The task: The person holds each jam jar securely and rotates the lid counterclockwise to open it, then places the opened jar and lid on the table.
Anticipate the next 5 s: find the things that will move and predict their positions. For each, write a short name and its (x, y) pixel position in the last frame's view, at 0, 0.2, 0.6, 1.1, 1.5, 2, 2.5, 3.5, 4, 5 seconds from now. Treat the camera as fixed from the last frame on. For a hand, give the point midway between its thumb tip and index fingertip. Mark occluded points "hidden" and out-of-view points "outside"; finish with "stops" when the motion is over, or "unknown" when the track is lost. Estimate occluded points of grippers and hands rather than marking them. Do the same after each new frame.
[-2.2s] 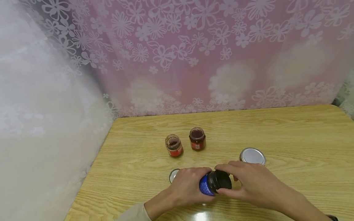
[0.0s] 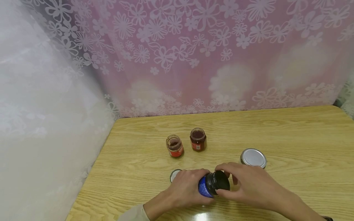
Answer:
small jam jar with blue label: (207, 185) (207, 184) (209, 182) (209, 174) (209, 166) (212, 160) (217, 157) (219, 149) (220, 147) (221, 145)
black jar lid with white inside: (221, 182) (221, 179) (225, 173) (231, 170) (231, 172) (231, 176) stops
left hand: (216, 187) (216, 186) (216, 183) (214, 175) (214, 167) (218, 160) (223, 157) (225, 151) (226, 148) (225, 145)
right hand: (219, 180) (220, 179) (224, 172) (230, 171) (231, 173) (230, 176) stops

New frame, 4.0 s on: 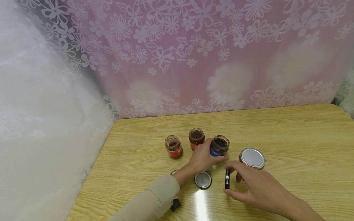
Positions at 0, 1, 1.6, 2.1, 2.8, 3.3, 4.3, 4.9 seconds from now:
left hand: (225, 148) (224, 145) (214, 160) (219, 176) (218, 181) (216, 180) unknown

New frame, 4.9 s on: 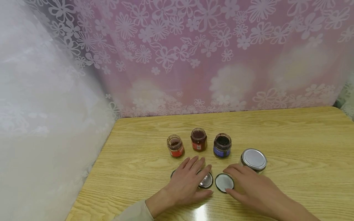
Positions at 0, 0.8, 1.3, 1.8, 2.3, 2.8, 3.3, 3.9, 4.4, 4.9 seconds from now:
left hand: (215, 178) (221, 172) (229, 170) (238, 171) (247, 175) (250, 166) (250, 163) (254, 162) (257, 163) (258, 164)
right hand: (227, 181) (245, 167) (256, 164) (266, 165) (269, 167) stops

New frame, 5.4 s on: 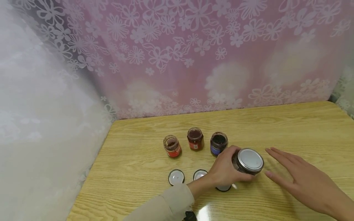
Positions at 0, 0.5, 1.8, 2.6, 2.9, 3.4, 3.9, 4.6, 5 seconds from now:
large jam jar with white and blue label: (246, 163) (243, 165) (237, 176) (236, 178) (236, 178) (235, 178) (234, 181) (231, 183) (229, 174)
large silver jar lid: (251, 160) (251, 164) (250, 174) (251, 176) (250, 176) (251, 175) (252, 178) (250, 181) (247, 171)
left hand: (253, 163) (250, 166) (246, 176) (247, 178) (245, 178) (246, 179) (247, 183) (245, 185) (241, 175)
right hand: (268, 160) (268, 156) (248, 168) (250, 171) (250, 170) (245, 169) (244, 173) (242, 176) (243, 166)

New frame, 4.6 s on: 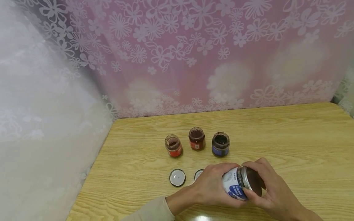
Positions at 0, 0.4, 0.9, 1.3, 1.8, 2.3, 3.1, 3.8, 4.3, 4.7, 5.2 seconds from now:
large jam jar with white and blue label: (233, 183) (231, 174) (232, 176) (230, 179) (230, 177) (230, 179) stops
large silver jar lid: (253, 181) (250, 172) (248, 174) (248, 176) (245, 175) (245, 176) stops
left hand: (247, 185) (243, 175) (243, 178) (243, 181) (241, 179) (241, 181) stops
right hand: (244, 176) (245, 166) (242, 171) (241, 173) (244, 167) (243, 173) (244, 172) (245, 169) (243, 173) stops

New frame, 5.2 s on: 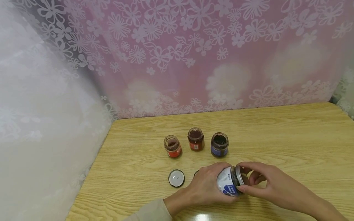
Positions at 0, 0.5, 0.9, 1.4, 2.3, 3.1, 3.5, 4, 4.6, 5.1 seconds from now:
large jam jar with white and blue label: (228, 181) (229, 181) (230, 180) (232, 173) (241, 167) (246, 164) (248, 161) (249, 158) stops
large silver jar lid: (243, 178) (243, 180) (247, 177) (258, 172) (269, 176) stops
left hand: (239, 182) (239, 182) (238, 181) (239, 172) (247, 167) (250, 164) (252, 160) (253, 158) (249, 152) (243, 162)
right hand: (241, 173) (243, 178) (247, 175) (257, 169) (268, 171) (270, 172) stops

